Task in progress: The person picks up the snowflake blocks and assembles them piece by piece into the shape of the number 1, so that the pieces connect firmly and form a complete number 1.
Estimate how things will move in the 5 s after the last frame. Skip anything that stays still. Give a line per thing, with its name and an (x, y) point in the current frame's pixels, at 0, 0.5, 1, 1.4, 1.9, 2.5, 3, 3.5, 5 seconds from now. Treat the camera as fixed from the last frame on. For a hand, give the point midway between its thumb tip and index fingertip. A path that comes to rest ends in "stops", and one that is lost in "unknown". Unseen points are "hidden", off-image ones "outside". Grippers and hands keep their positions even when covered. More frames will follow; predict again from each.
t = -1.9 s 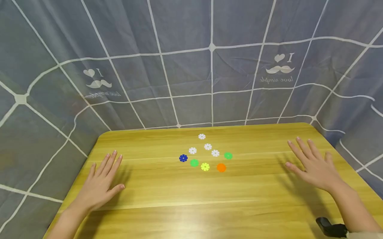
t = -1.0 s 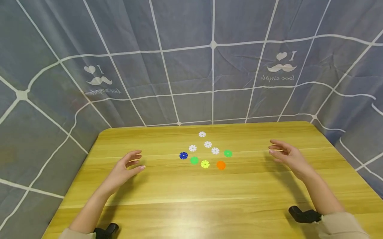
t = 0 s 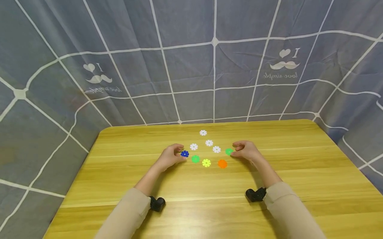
blue snowflake block: (185, 154) (187, 153) (187, 154) (187, 158) (194, 161) (202, 166) (202, 168) (202, 171) (203, 179)
green snowflake block: (229, 151) (229, 151) (229, 151) (226, 153) (217, 154) (210, 161) (209, 164) (207, 166) (207, 171)
left hand: (182, 153) (185, 155) (185, 156) (185, 157) (193, 160) (201, 164) (200, 167) (200, 168) (204, 172)
right hand: (230, 150) (228, 152) (227, 152) (224, 152) (216, 153) (209, 160) (209, 165) (207, 168) (205, 169)

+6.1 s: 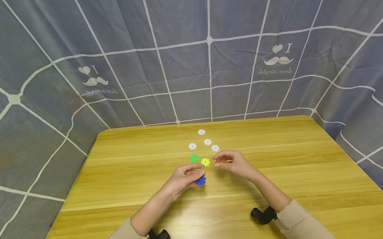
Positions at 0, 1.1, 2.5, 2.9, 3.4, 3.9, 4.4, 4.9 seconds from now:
orange snowflake block: hidden (221, 162) (218, 162) (212, 162) (205, 164) (205, 165) (205, 167) (207, 167)
right hand: (212, 163) (219, 163) (218, 160) (210, 160) (205, 162) (204, 163) (204, 166) (206, 166)

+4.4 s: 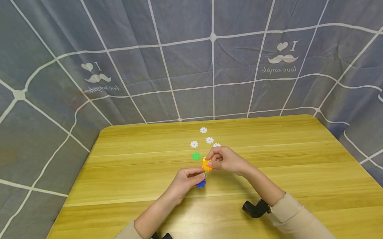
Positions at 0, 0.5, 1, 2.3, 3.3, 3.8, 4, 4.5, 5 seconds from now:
left hand: (204, 174) (205, 172) (205, 170) (203, 166) (199, 167) stops

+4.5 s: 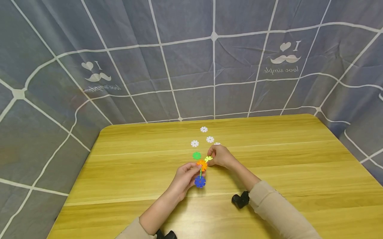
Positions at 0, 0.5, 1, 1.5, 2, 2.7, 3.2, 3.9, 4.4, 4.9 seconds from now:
yellow snowflake block: (208, 159) (213, 158) (212, 158) (209, 157) (207, 160) (206, 163) (204, 163) (202, 165) (204, 162) (206, 162)
right hand: (206, 161) (208, 160) (210, 156) (207, 154) (205, 157) (202, 158) (201, 157) (198, 159) (202, 157) (204, 159)

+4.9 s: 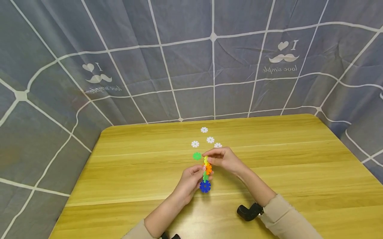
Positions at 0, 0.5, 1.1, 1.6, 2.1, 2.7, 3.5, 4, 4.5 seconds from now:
white snowflake block: (218, 145) (218, 145) (218, 145) (218, 145) (218, 145) (218, 147) (215, 152) (209, 153) (207, 154)
right hand: (204, 158) (201, 161) (204, 158) (215, 146) (216, 147) (217, 149) (212, 151) (207, 151) (205, 153)

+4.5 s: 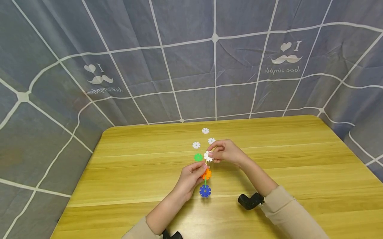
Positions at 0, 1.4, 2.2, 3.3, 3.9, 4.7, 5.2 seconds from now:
yellow snowflake block: (206, 164) (207, 168) (208, 167) (207, 170) stops
right hand: (206, 154) (204, 158) (204, 156) (207, 157) (215, 147) (209, 141) (210, 147)

